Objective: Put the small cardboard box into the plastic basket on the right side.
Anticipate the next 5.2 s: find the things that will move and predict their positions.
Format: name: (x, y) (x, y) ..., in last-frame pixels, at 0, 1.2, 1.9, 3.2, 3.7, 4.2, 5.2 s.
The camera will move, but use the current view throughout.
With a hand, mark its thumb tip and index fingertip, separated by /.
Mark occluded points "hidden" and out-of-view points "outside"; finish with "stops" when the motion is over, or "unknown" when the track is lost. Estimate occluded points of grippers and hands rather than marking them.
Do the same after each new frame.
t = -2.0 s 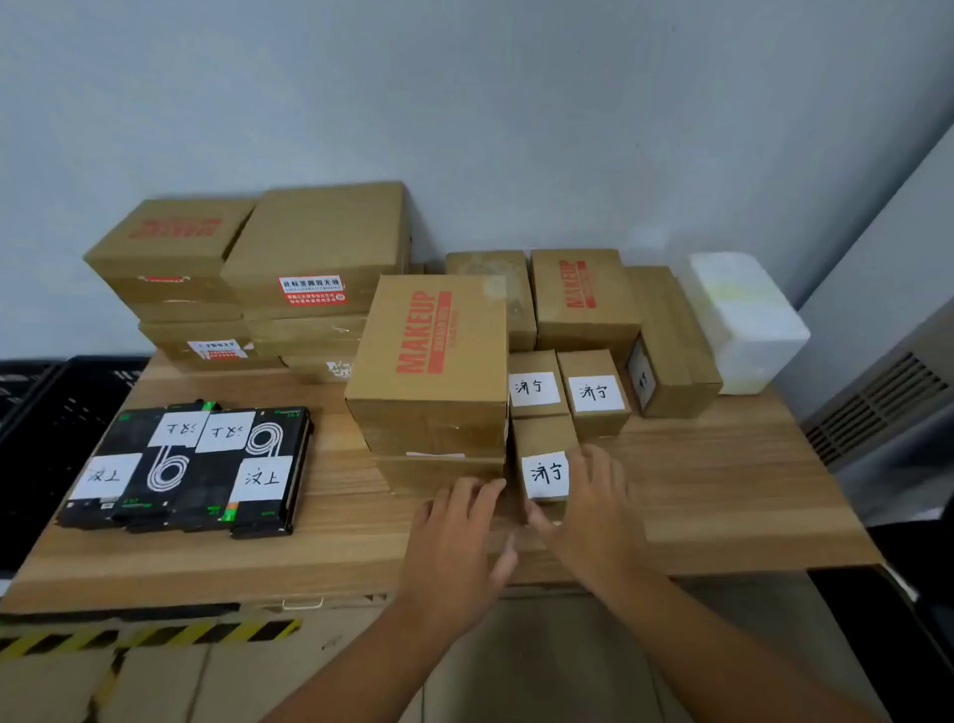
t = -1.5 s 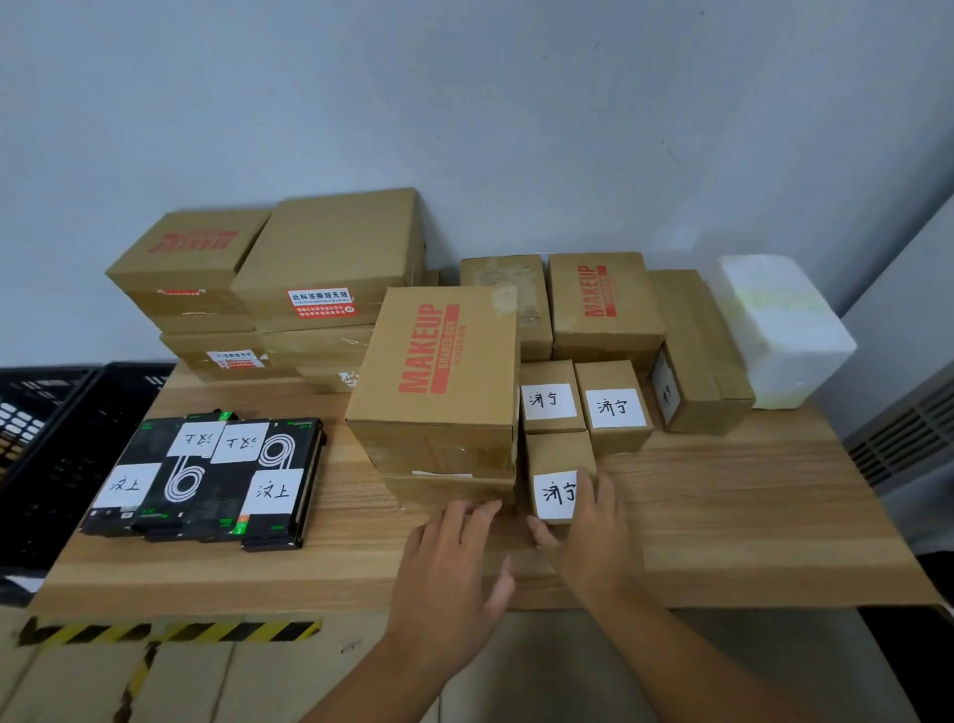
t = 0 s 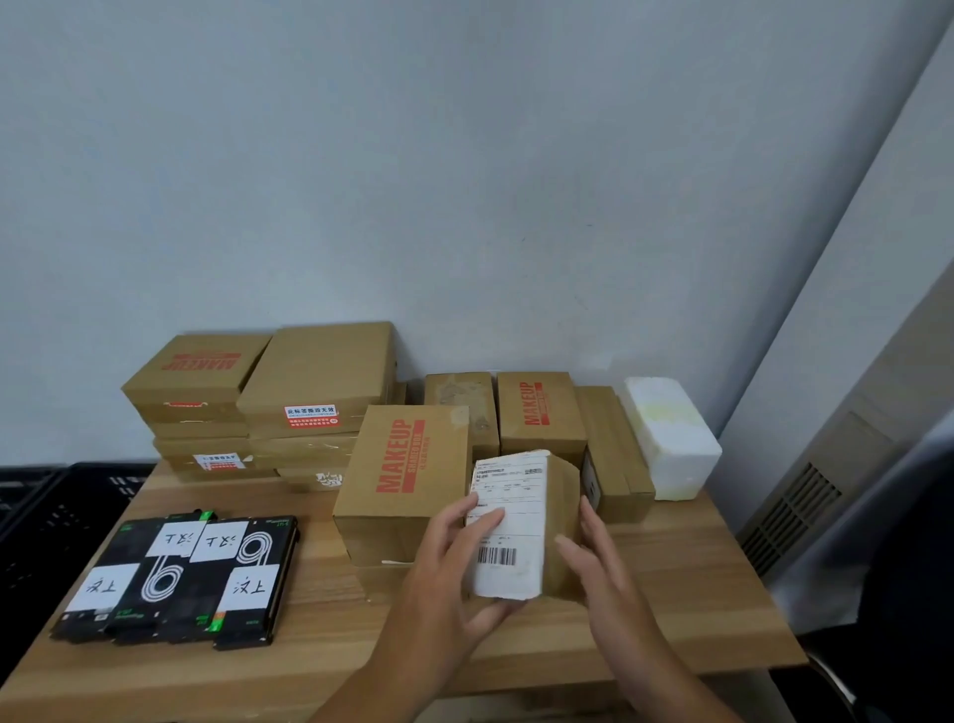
small cardboard box with white labels: (526, 526) (200, 666) outside outside outside (3, 627) hidden
left hand: (526, 604)/(504, 514) outside/(143, 639) outside outside outside outside/(11, 635) outside
right hand: (547, 546)/(568, 492) (220, 683)/(239, 648) outside outside outside/(23, 614) (2, 665)/(52, 642) outside

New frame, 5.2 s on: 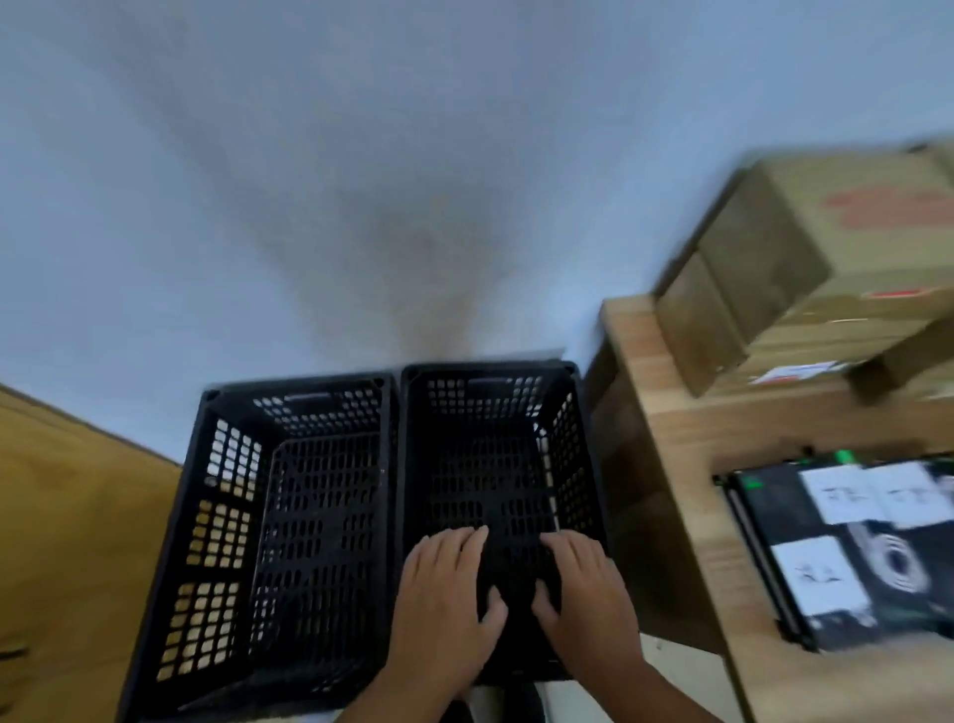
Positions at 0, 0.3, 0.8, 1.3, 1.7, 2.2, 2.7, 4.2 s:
left hand: (500, 589)/(487, 529) (629, 595)/(615, 524) outside outside outside outside outside outside
right hand: (537, 600)/(539, 553) (700, 590)/(707, 536) outside outside outside outside outside outside

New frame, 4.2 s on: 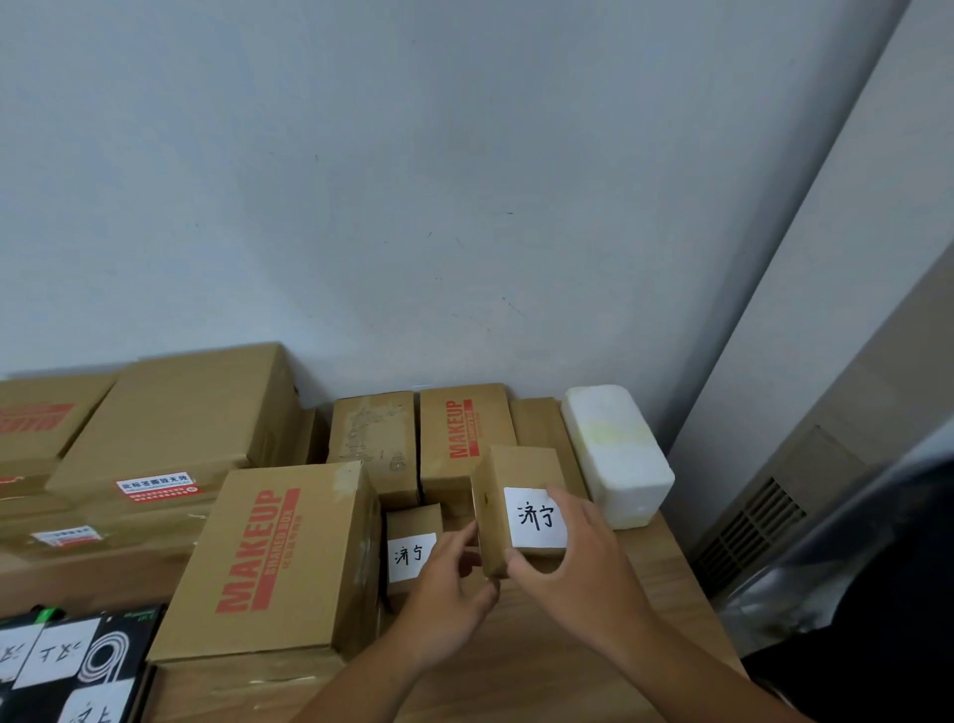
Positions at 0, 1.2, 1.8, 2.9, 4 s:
small cardboard box with white labels: (522, 508) (500, 504) (472, 500) outside outside
left hand: (497, 586)/(490, 517) (510, 572)/(469, 490) (475, 568)/(433, 489) outside outside
right hand: (509, 555)/(547, 477) (517, 516)/(523, 495) (492, 544)/(505, 500) outside outside

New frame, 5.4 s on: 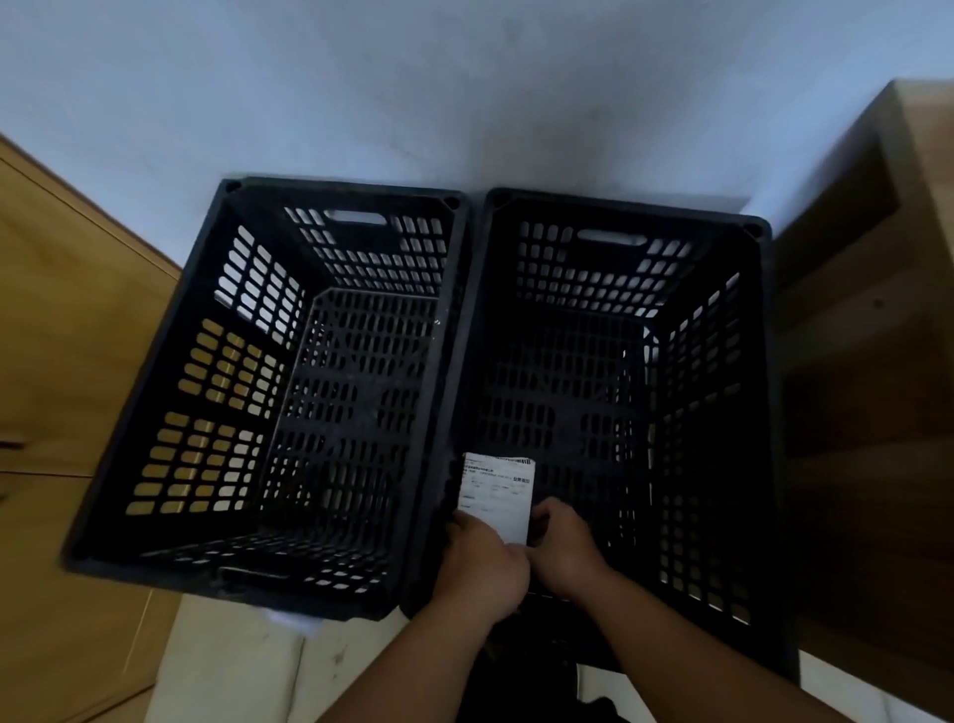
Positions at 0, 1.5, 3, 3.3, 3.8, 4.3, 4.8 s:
small cardboard box with white labels: (496, 501) hidden hidden hidden (595, 535) stops

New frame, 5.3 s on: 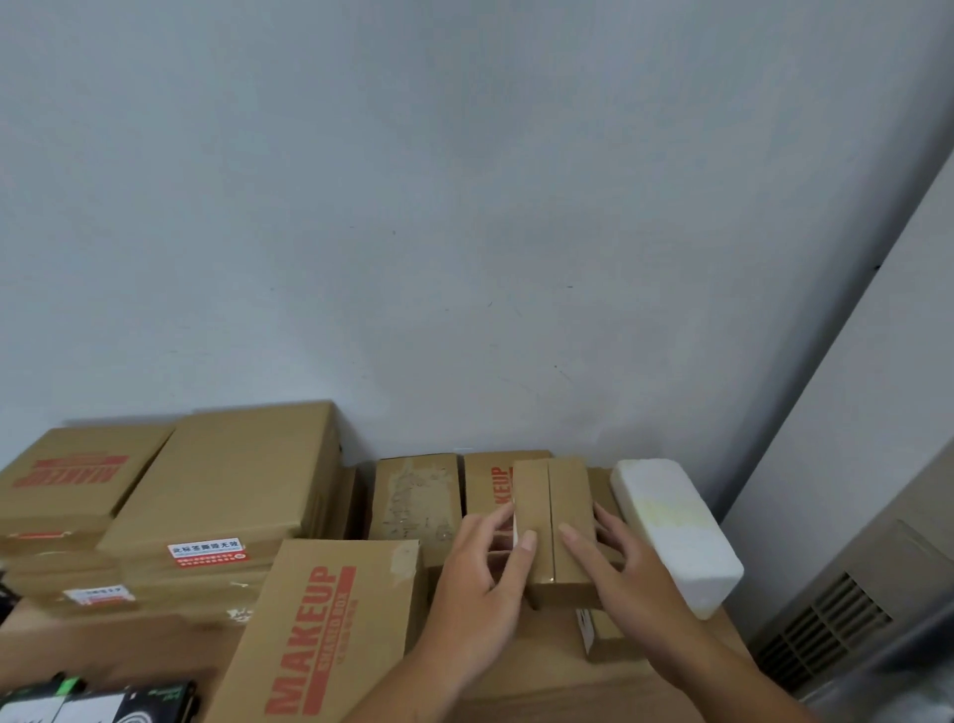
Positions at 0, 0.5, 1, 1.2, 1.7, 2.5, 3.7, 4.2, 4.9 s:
small cardboard box with white labels: (555, 529) (532, 507) (547, 513) (558, 514) (578, 530) (216, 698) outside outside outside
left hand: (539, 533)/(524, 495) (556, 583)/(505, 483) (558, 580)/(509, 484) (573, 583)/(517, 483) (574, 573)/(538, 500) outside/(147, 695) outside outside outside
right hand: (565, 520)/(580, 492) (577, 515)/(565, 495) (568, 528)/(577, 498) (580, 532)/(587, 500) (586, 553)/(592, 529) (269, 700)/(270, 654) outside outside outside

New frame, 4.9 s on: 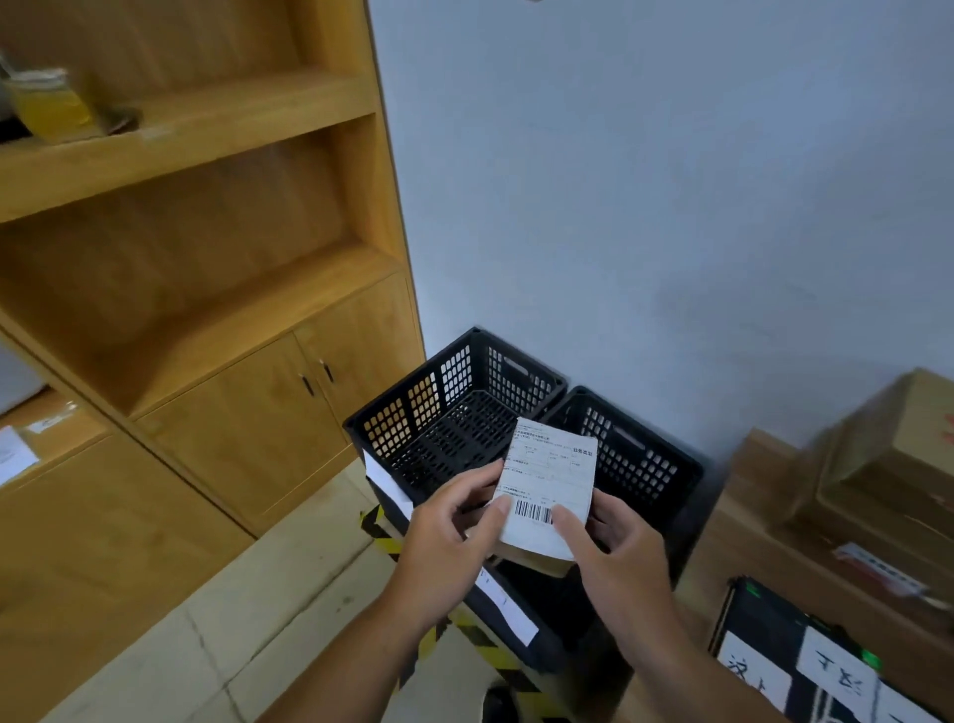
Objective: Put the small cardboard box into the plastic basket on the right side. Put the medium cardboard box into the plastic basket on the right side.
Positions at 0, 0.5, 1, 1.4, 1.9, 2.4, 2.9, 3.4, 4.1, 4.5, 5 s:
small cardboard box with white labels: (544, 493) (507, 416) (481, 413) (499, 463) (498, 501) (494, 503) (493, 491) (495, 446) hidden hidden hidden
left hand: (502, 498)/(508, 462) (473, 411)/(480, 387) (457, 404)/(472, 384) (475, 436)/(489, 437) (487, 500)/(493, 487) (475, 522)/(483, 500) (478, 507)/(491, 486) (514, 447)/(534, 429) outside outside unknown
right hand: (555, 515)/(567, 489) (510, 432)/(529, 419) (480, 434)/(506, 428) (494, 483)/(519, 476) (492, 523)/(509, 511) (490, 520)/(510, 514) (504, 506)/(534, 516) (532, 480)/(579, 466) outside unknown

